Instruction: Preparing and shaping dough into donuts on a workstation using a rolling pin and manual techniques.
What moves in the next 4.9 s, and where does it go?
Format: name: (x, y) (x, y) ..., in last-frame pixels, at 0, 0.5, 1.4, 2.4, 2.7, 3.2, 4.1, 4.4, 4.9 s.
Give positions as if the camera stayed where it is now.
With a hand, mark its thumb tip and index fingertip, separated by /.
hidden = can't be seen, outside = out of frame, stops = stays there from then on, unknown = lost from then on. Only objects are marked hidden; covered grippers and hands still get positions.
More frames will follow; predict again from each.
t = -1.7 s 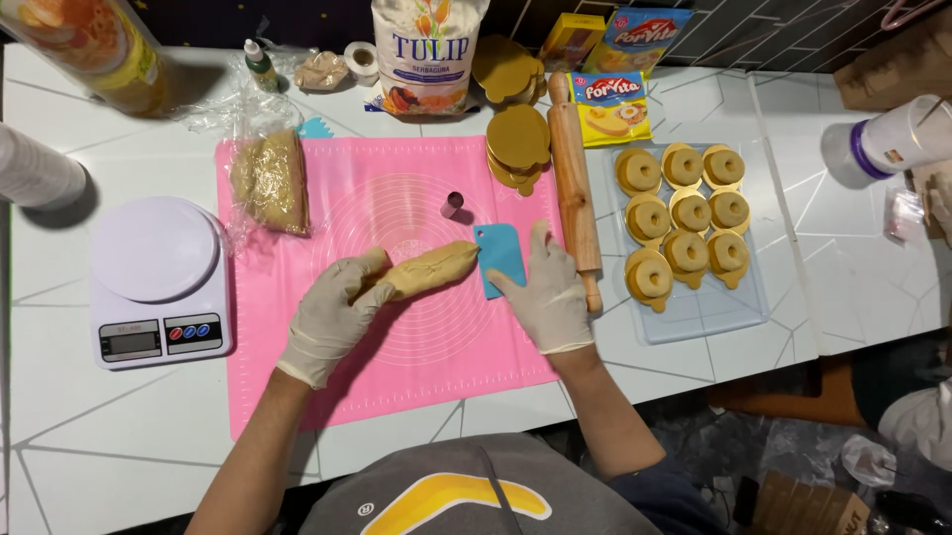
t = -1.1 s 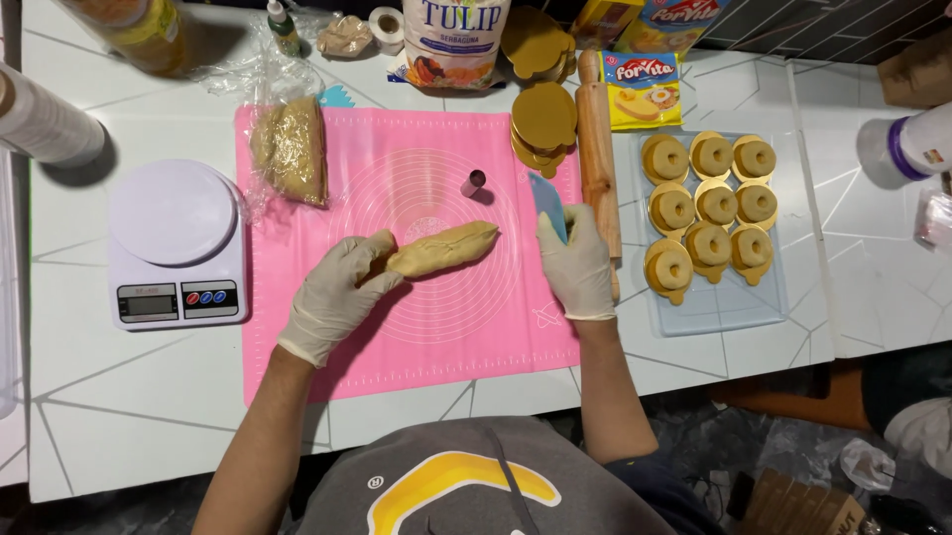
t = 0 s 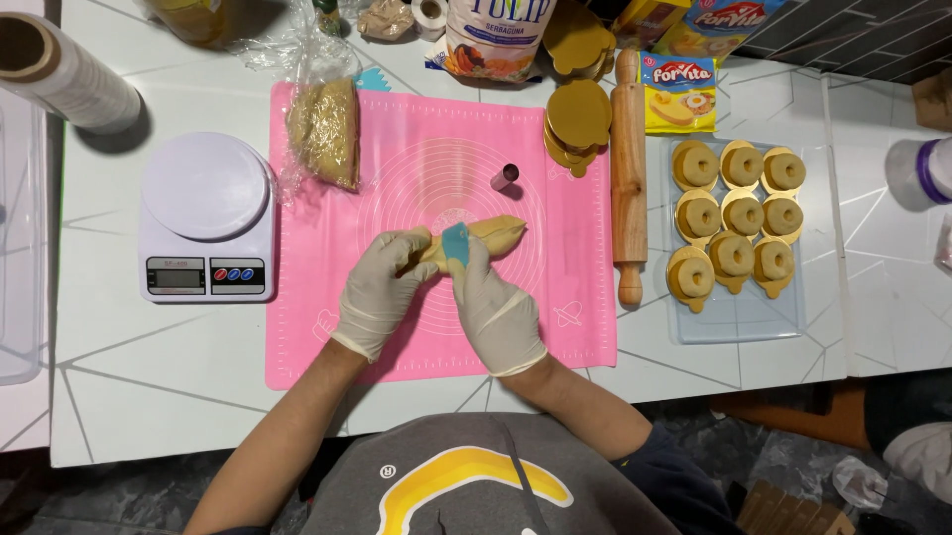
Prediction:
blue plastic dough scraper: (455, 244) (442, 220) (566, 212) (558, 217) stops
lumpy dough chunk: hidden hidden (426, 257) (426, 257) (434, 249) (428, 249) (212, 188) (206, 194) (206, 194)
left hand: (439, 269)/(429, 242) (432, 261)/(424, 252) (302, 266)/(275, 237) (343, 242)/(333, 192) (427, 272)/(442, 232) (422, 277)/(434, 235) (217, 177)/(183, 168) (302, 192)/(314, 165) (403, 219)/(416, 206)
right hand: (450, 264)/(466, 236) (441, 240)/(460, 229) (574, 202)/(566, 215) (560, 211)/(560, 215) stops

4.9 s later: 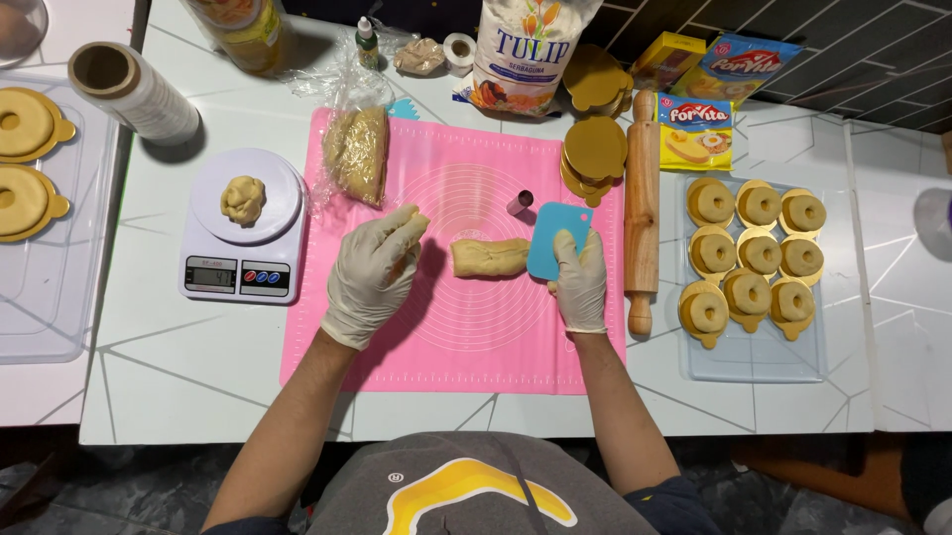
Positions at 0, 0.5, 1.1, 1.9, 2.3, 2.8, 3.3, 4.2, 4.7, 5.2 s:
dough log: (491, 259) (467, 256) (496, 254) (470, 260) stops
blue plastic dough scraper: (559, 241) (496, 257) (465, 245) (455, 217) (547, 241) (551, 237) (549, 238) (548, 238) (545, 242) (529, 255)
small dough strip: hidden hidden hidden (442, 252) (444, 252) (274, 181) (274, 199) (317, 204) (340, 207) (428, 259)
left hand: (415, 233)/(427, 221) (462, 275)/(459, 247) (453, 273)/(449, 251) (460, 279)/(443, 227) (453, 267)/(448, 253) (276, 180)/(270, 171) (438, 242)/(444, 241) (339, 196)/(321, 181) (350, 196)/(329, 205) (432, 280)/(417, 253)
right hand: (563, 233)/(566, 233) (492, 253)/(512, 239) (454, 265)/(458, 237) (456, 221)/(487, 188) (549, 235)/(562, 224) (555, 231)/(560, 226) (554, 229)/(558, 227) (549, 231)/(555, 225) (554, 234)/(549, 233) (533, 246)/(549, 229)

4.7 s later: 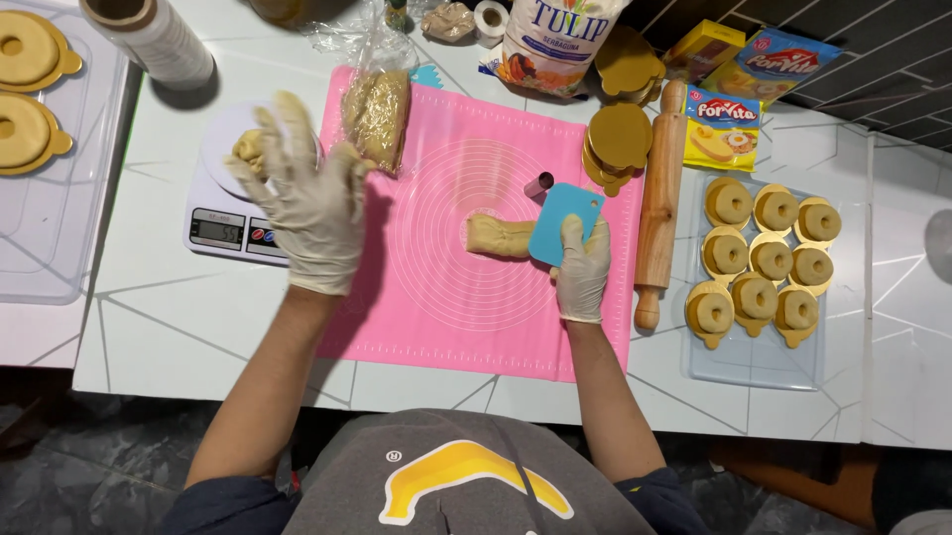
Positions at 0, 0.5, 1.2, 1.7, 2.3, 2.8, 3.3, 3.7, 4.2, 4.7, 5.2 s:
blue plastic dough scraper: (565, 224) (548, 236) (446, 198) (535, 199) (572, 204) (560, 208) (556, 212) (554, 212) (547, 213) stops
small dough strip: (361, 168) (443, 232) (433, 234) (323, 164) (285, 152) (285, 152) (292, 149) (339, 182) (391, 220) (439, 254) (444, 249)
small round dough bit: hidden hidden hidden (446, 205) (446, 205) (446, 205) (446, 205) (446, 205) (448, 209) (286, 150) (290, 153)
left hand: (372, 158)/(348, 166) (443, 255)/(431, 225) (439, 245)/(431, 233) (340, 174)/(319, 167) (399, 192)/(397, 189) (449, 220)/(461, 204) (294, 157)/(280, 166) (396, 187)/(386, 190) (452, 211)/(437, 211) (282, 153)/(272, 132) (463, 272)/(449, 246)
right hand: (575, 216)/(569, 216) (554, 227)/(572, 211) (448, 207)/(456, 184) (532, 194)/(558, 175) (575, 197)/(588, 189) (563, 202)/(576, 193) (560, 208)/(574, 187) (550, 206)/(574, 191) (544, 208)/(565, 193) (548, 213)/(570, 188) (542, 210)/(563, 197)

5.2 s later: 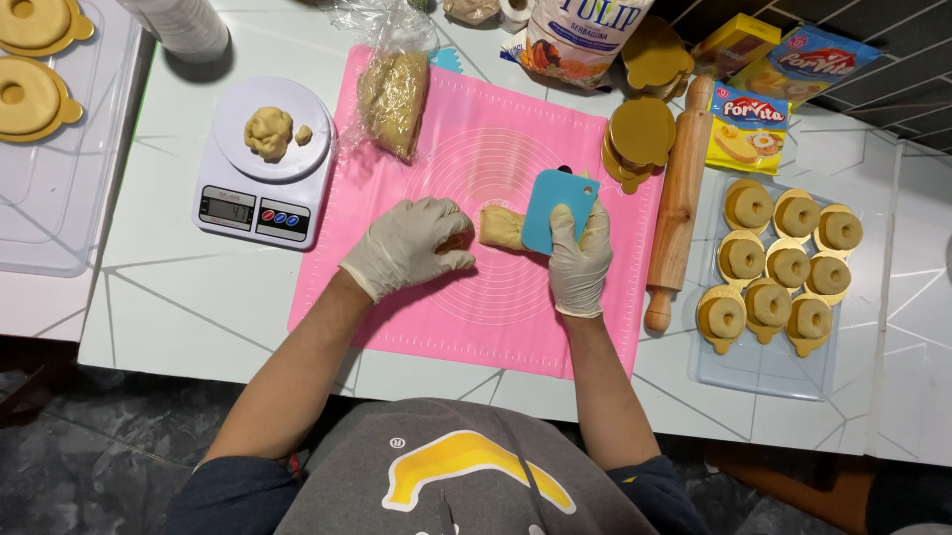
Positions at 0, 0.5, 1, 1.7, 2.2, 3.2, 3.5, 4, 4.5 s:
blue plastic dough scraper: (559, 211) (542, 217) (478, 214) (540, 187) (559, 203) (455, 188) (485, 173) (563, 203) (559, 207)
small dough strip: (455, 241) (470, 227) (462, 234) (399, 178) (352, 147) (450, 227) (406, 204) (317, 156) hidden
left hand: (472, 265)/(460, 237) (474, 251)/(467, 228) (459, 249)/(450, 234) (407, 185)/(399, 185) (356, 151)/(352, 156) (449, 235)/(444, 230) (444, 229)/(438, 221) (303, 153)/(295, 155) (356, 157)/(327, 166)
right hand: (558, 206)/(580, 193) (538, 212)/(561, 195) (474, 225)/(481, 193) (538, 181)/(560, 162) (558, 197)/(584, 180) (456, 206)/(468, 175) (476, 166)/(491, 147) (561, 197)/(578, 186) (561, 200)/(577, 189)

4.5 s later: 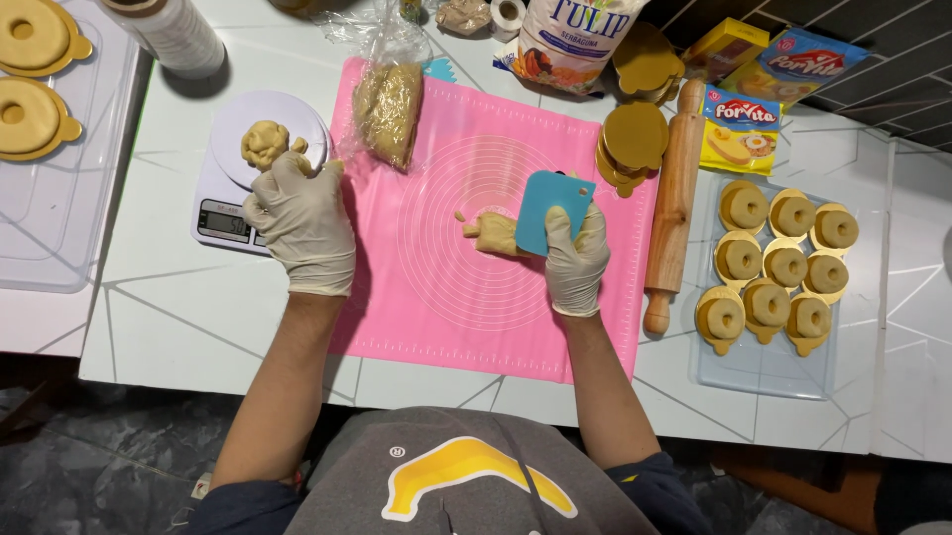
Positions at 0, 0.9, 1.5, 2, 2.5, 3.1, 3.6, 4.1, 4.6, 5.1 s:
dough log: (498, 235) (498, 235) (498, 235) (498, 235) (528, 237) (542, 233) (527, 199) (449, 106) (427, 104) (423, 114)
blue plastic dough scraper: (553, 213) (547, 217) (544, 219) (580, 229) (597, 243) (600, 223) stops
left hand: (352, 167)/(323, 177) (286, 168)/(307, 153) (469, 249)/(477, 241) (463, 228)/(455, 216) (491, 242)/(477, 229) (530, 254)/(530, 214) (495, 187)/(501, 183) (368, 123)/(324, 92) (367, 110)/(356, 120) (373, 115)/(362, 123)
right hand: (555, 206)/(572, 195) (549, 212)/(564, 202) (544, 211)/(562, 198) (580, 227)/(595, 220) (600, 237)/(614, 233) (597, 220)/(644, 187) (495, 226)/(521, 175) (445, 131)/(451, 113) (430, 128)/(439, 105) (399, 151)/(429, 59)

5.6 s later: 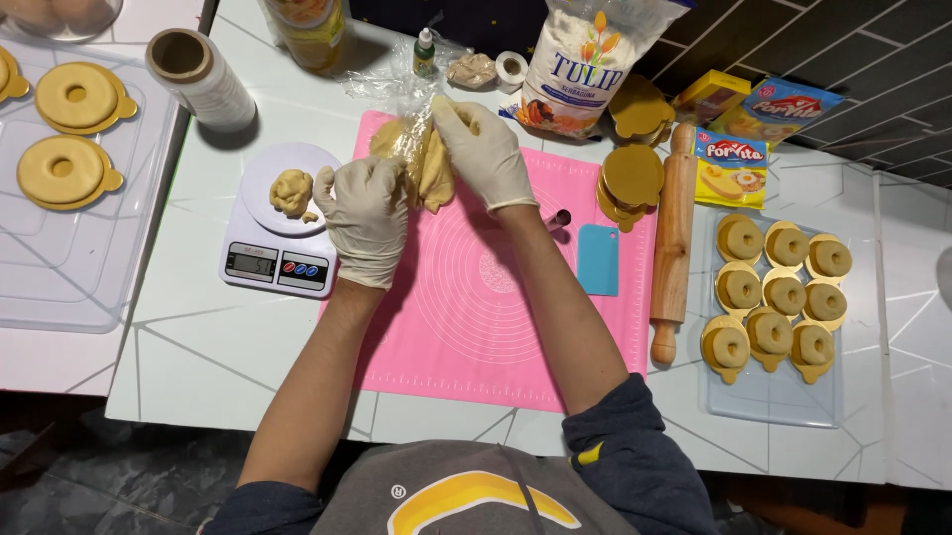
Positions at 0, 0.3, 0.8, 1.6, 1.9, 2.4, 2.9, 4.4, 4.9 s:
clear plastic wrap sheet: (412, 149) (426, 151) (415, 153) (411, 156) (411, 156) (410, 156) (413, 154) (422, 161) (429, 168)
clear plastic wrap sheet: hidden hidden (484, 142) (478, 229) (434, 316) (443, 338) (443, 338) (443, 338) (458, 273)
left hand: (399, 169)/(399, 170) (453, 200)/(433, 188) (426, 172)/(401, 153) (399, 213)/(403, 227) (453, 270)/(451, 269) (392, 158)/(382, 162) (403, 169)/(390, 181) (417, 282)/(406, 252) (413, 255)/(395, 223)
right hand: (430, 103)/(447, 113) (451, 100)/(453, 118) (502, 135)/(486, 135) (537, 251)/(540, 207) (483, 295)/(481, 285) (502, 271)/(501, 270) (457, 174)/(453, 174) (421, 155)/(446, 99) (484, 280)/(476, 273)

